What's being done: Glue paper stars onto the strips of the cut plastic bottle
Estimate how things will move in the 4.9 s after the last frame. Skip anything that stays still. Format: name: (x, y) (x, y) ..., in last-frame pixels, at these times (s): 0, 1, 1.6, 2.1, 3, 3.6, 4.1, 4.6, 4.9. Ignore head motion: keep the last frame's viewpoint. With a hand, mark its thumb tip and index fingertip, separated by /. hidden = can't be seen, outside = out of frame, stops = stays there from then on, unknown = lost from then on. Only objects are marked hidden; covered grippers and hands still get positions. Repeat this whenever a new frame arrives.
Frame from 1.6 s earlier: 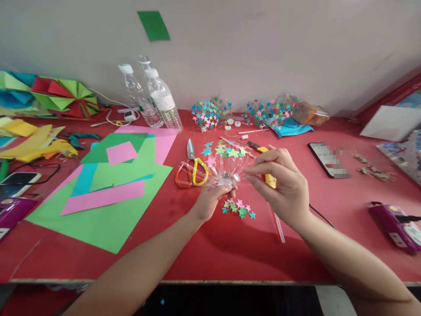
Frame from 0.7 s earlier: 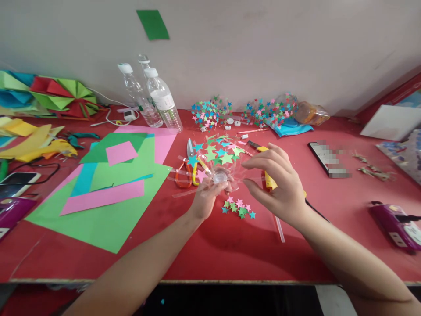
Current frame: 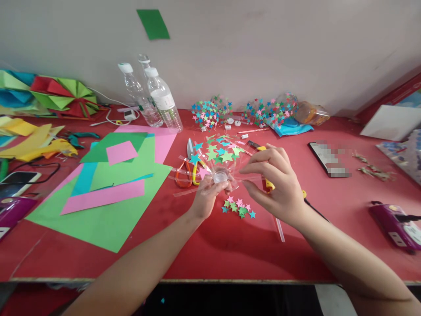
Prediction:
clear plastic bottle top cut into strips, with paper stars: (216, 166) (216, 162) (223, 161) (221, 241) hidden hidden outside outside hidden
left hand: (228, 181)/(227, 174) (226, 178)/(228, 176) (231, 178)/(229, 176) (236, 257)/(233, 250) outside outside outside outside outside
right hand: (247, 178)/(242, 174) (264, 182)/(252, 171) (248, 188)/(255, 200) (246, 297)/(249, 295) unknown

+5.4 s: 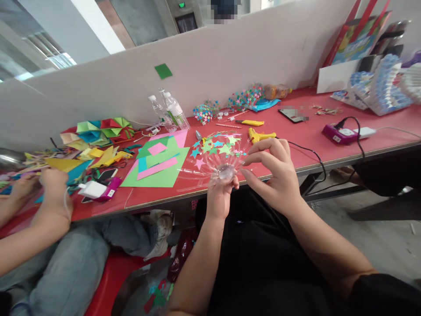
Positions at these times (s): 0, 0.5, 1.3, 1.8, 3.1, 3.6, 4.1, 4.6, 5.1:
clear plastic bottle top cut into strips, with paper stars: (218, 158) (215, 156) (218, 145) (219, 131) (221, 126) stops
left hand: (232, 176)/(232, 171) (230, 173)/(229, 169) (233, 162)/(232, 166) (234, 144)/(230, 145) (229, 134)/(227, 136) stops
right hand: (245, 168)/(244, 168) (262, 164)/(255, 157) (238, 158)/(238, 159) (233, 135)/(234, 139) (230, 127)/(230, 130) (229, 128)/(230, 129) (233, 123)/(234, 118) (233, 122)/(230, 121) (233, 123)/(231, 121)

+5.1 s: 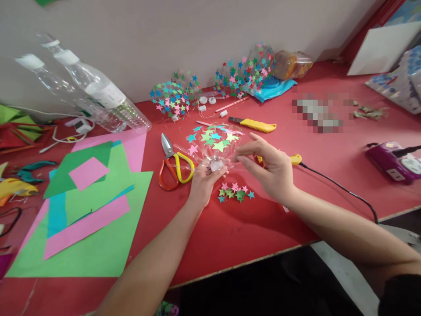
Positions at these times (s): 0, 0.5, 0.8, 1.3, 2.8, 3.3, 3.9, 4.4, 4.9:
right hand: (241, 156)/(237, 155) (241, 155)/(233, 153) (240, 159)/(234, 153) (239, 162)/(234, 161) (261, 161)/(250, 156) (232, 173)/(229, 172) (237, 164)/(238, 170) (239, 163)/(242, 170) (243, 163)/(243, 158)

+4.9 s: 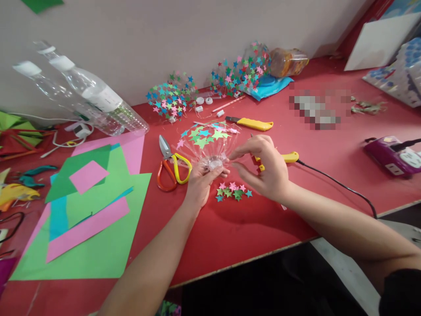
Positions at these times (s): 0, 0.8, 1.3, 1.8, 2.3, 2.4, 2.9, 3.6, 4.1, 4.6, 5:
clear plastic bottle top cut into strips, with paper stars: (210, 148) (211, 149) (211, 149) (207, 148) (211, 150) (212, 151) (216, 155) (210, 151) (203, 146) (199, 146) (199, 145)
left hand: (224, 166)/(221, 160) (225, 167)/(221, 163) (225, 167)/(221, 163) (224, 166)/(219, 161) (225, 167)/(220, 161) (225, 168)/(220, 160) (228, 172)/(226, 164) (224, 167)/(220, 159) (217, 163)/(213, 157) (216, 163)/(209, 157) (214, 162)/(209, 157)
right hand: (237, 161)/(236, 157) (240, 161)/(235, 162) (241, 156)/(238, 160) (239, 163)/(238, 158) (235, 162)/(235, 166) (236, 161)/(236, 167) (236, 161)/(240, 169) (239, 165)/(237, 162) (243, 162)/(237, 161) (239, 165)/(234, 163) (239, 163)/(233, 157)

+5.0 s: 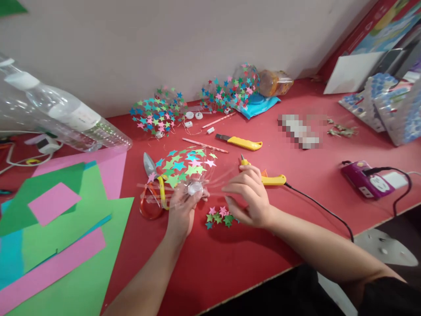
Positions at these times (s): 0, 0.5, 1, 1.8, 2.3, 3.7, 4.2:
clear plastic bottle top cut into strips, with paper stars: (187, 176) (187, 176) (186, 176) (191, 179) (187, 179) (195, 179) (200, 180)
left hand: (203, 191)/(198, 184) (203, 190)/(199, 186) (200, 189)/(195, 183) (204, 192)/(197, 183) (203, 192)/(200, 186) (207, 195)/(206, 186) (209, 195)/(208, 186)
right hand: (229, 196)/(223, 194) (229, 196)/(223, 187) (226, 194)/(220, 190) (227, 198)/(223, 201) (224, 196)/(224, 198) (217, 199)/(216, 198) (227, 199)/(223, 198)

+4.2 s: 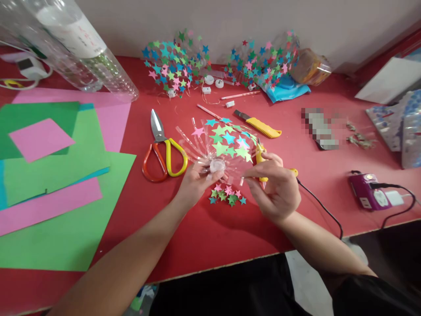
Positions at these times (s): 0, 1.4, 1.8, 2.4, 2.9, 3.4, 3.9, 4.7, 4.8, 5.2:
left hand: (224, 172)/(222, 162) (222, 170)/(219, 161) (228, 176)/(222, 173) (223, 173)/(222, 173) (221, 172)/(221, 170) (223, 173)/(220, 166) (225, 174)/(220, 169) (223, 170)/(219, 162) stops
right hand: (248, 179)/(253, 176) (243, 180)/(243, 177) (238, 178)/(236, 181) (239, 178)/(243, 181) (249, 194)/(250, 183) (235, 183)/(235, 185) (239, 179)/(237, 182) (244, 182)/(235, 180) (245, 181)/(236, 181) (244, 182)/(239, 180)

